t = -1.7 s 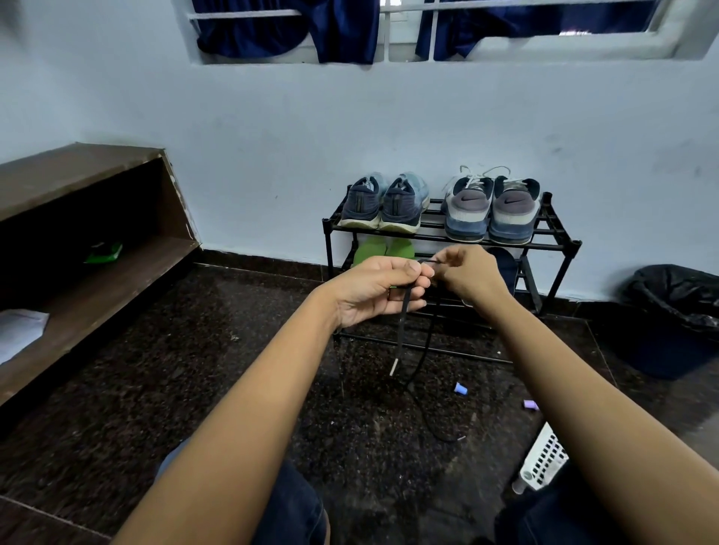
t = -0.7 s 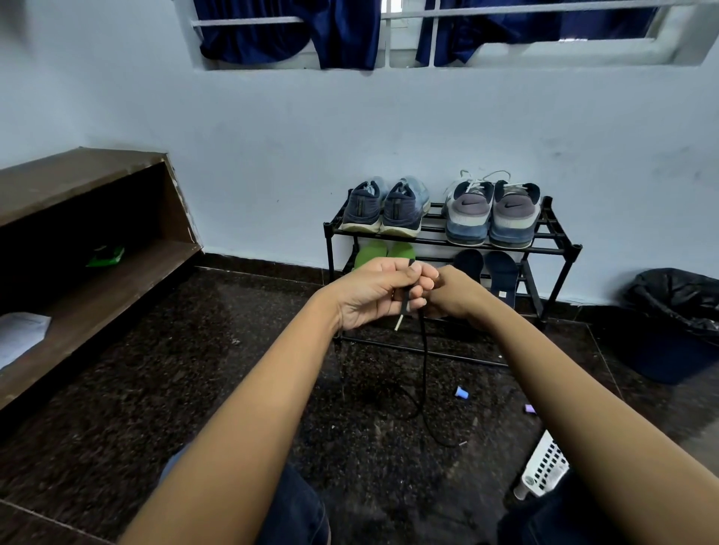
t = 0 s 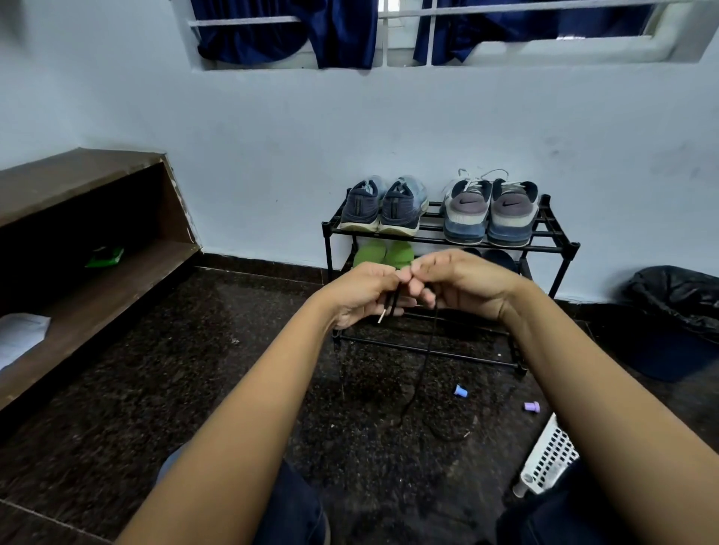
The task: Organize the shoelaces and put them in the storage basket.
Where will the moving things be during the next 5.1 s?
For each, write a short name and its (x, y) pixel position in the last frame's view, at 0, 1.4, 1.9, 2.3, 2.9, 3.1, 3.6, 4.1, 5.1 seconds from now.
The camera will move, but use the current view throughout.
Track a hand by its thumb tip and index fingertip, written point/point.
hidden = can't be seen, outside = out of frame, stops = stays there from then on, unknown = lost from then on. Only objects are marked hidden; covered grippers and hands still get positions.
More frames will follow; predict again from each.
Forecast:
black shoelace: (395, 296) (380, 261) (375, 259) (375, 265) (383, 262) (385, 257) (416, 287) (416, 312) (411, 308)
left hand: (405, 279)/(422, 288) (372, 237)/(399, 239) (368, 233)/(390, 231) (379, 241)/(394, 237) (379, 254)/(397, 237) (393, 266)/(409, 251) (422, 277)/(442, 278) (430, 298)/(446, 313) (427, 287)/(441, 313)
right hand: (408, 272)/(398, 280) (384, 300)/(377, 318) (390, 315)/(389, 335) (394, 324)/(399, 342) (399, 353)/(402, 373) (398, 331)/(398, 350) (437, 248)/(435, 262) (480, 205)/(482, 211) (421, 275)/(415, 284)

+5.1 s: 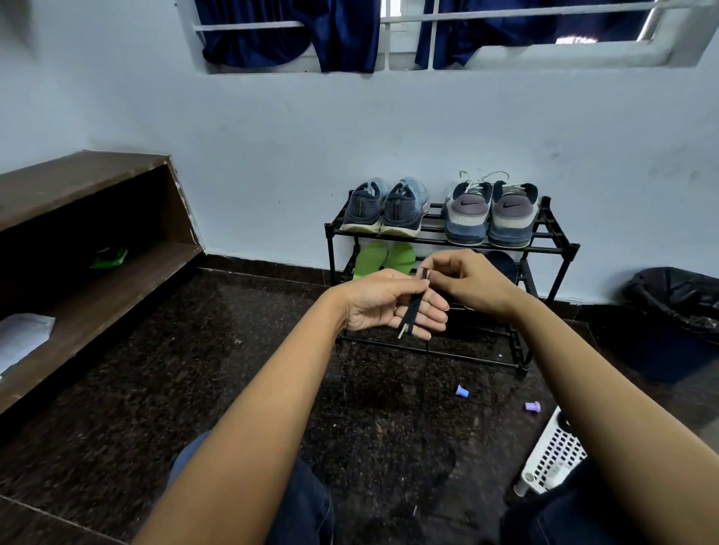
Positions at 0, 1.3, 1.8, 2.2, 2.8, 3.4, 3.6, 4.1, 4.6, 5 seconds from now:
black shoelace: (413, 307) (400, 286) (407, 331) (403, 298) (393, 266) (393, 279) (402, 295) (412, 320) (402, 315) (400, 294)
left hand: (430, 287)/(443, 312) (409, 262)/(428, 276) (432, 317)/(440, 338) (420, 276)/(441, 299) (392, 239)/(422, 250) (408, 247)/(419, 265) (419, 270)/(432, 294) (432, 296)/(442, 333) (426, 293)/(437, 325) (420, 270)/(436, 296)
right hand: (424, 275)/(417, 283) (438, 239)/(431, 242) (505, 198)/(505, 197) (430, 311)/(411, 286) (390, 301)/(381, 319) (424, 253)/(423, 269) (447, 228)/(443, 238) (494, 198)/(493, 201) (455, 296)/(461, 284) (425, 310)/(401, 301)

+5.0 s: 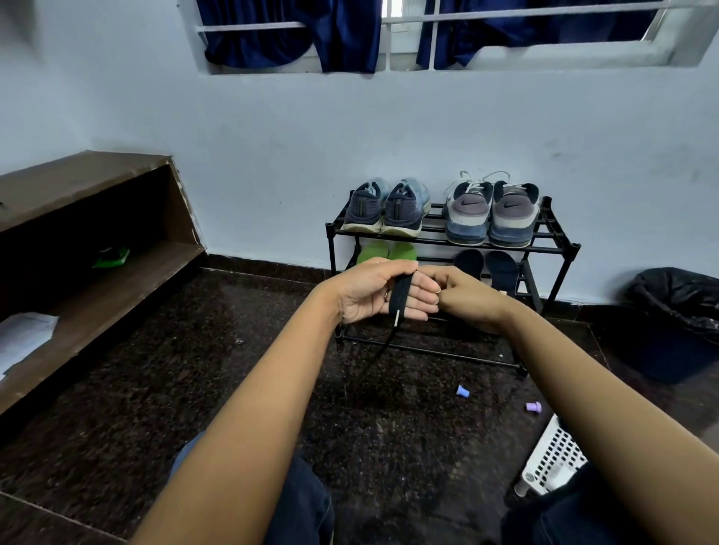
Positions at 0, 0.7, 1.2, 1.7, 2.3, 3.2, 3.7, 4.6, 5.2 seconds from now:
black shoelace: (400, 293) (385, 270) (403, 300) (404, 311) (394, 280) (402, 289) (412, 316) (387, 271) (412, 299)
left hand: (420, 269)/(435, 295) (396, 241)/(411, 254) (421, 275)/(436, 302) (431, 289)/(443, 318) (409, 249)/(432, 271) (411, 263)/(431, 282) (438, 291)/(448, 321) (390, 243)/(414, 258) (421, 276)/(440, 301)
right hand: (424, 309)/(401, 300) (401, 307)/(396, 320) (446, 230)/(439, 235) (469, 233)/(461, 239) (407, 305)/(389, 299) (424, 244)/(414, 258) (445, 233)/(430, 222) (400, 310)/(396, 320) (422, 258)/(426, 279)

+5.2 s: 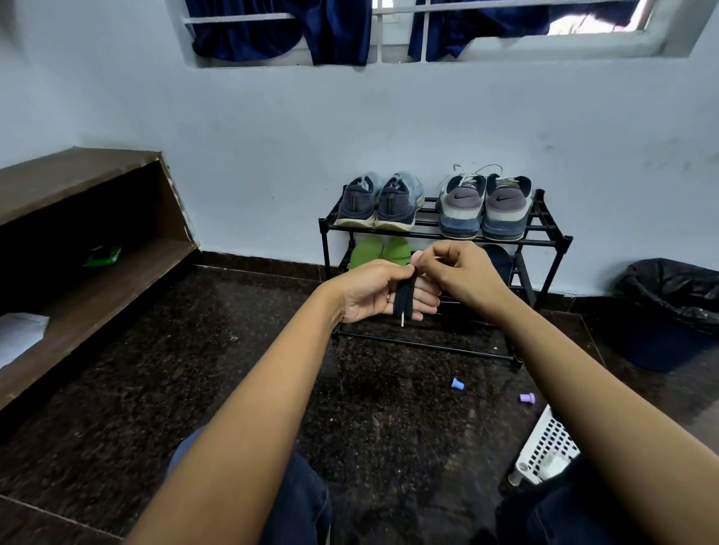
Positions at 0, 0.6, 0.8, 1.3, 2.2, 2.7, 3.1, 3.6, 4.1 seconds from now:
black shoelace: (404, 294) (412, 286) (423, 280) (454, 280) (561, 398) (604, 432) (601, 424) stops
small purple plastic cap: (527, 398) (527, 398) (527, 398) (527, 398) (527, 398) (527, 398) (527, 398) (564, 422) (612, 454)
left hand: (413, 271)/(433, 296) (421, 265)/(431, 283) (430, 258)/(433, 275) (458, 263)/(468, 274) (503, 377)/(508, 385) (499, 406)/(502, 408) (486, 400)/(489, 401) (486, 402)/(489, 402) (491, 411)/(496, 410)
right hand: (414, 253)/(419, 273) (427, 271)/(423, 267) (444, 269)/(440, 233) (467, 272)/(453, 272) (568, 394)/(565, 404) (619, 431)/(616, 438) (626, 417)/(633, 420) (525, 395)/(522, 392) (612, 451)/(612, 449)

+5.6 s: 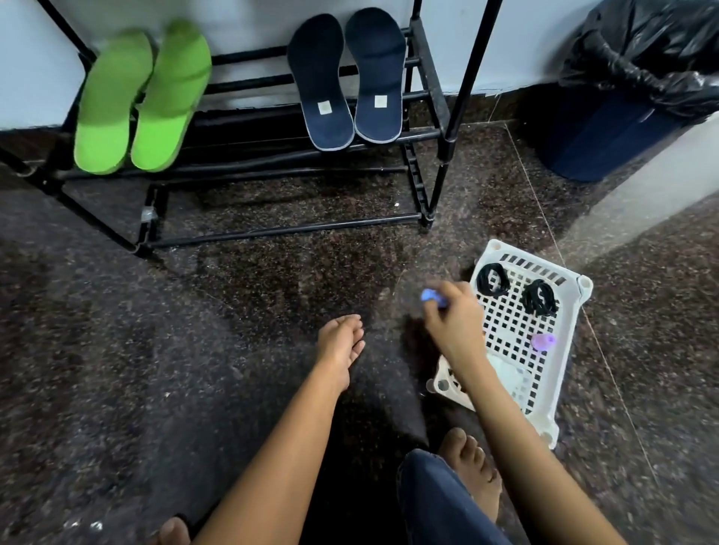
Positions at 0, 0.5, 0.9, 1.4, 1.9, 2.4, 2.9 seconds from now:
small blue plastic cap: (433, 297) (479, 318) stops
white plastic basket: (513, 338) (513, 338) (513, 338) (513, 325) (511, 213) (506, 187) (476, 171)
left hand: (355, 322)/(361, 318) (394, 331)/(398, 329) (420, 349)/(421, 349) (437, 356)/(436, 357) (416, 328)/(421, 325) (411, 321)/(417, 319) (398, 312)/(404, 310)
right hand: (431, 298)/(425, 285) (476, 325)/(472, 318) (509, 331)/(530, 312) (514, 428)/(506, 400) (525, 288)/(513, 271) (527, 242)/(551, 246) (513, 212)/(534, 206)

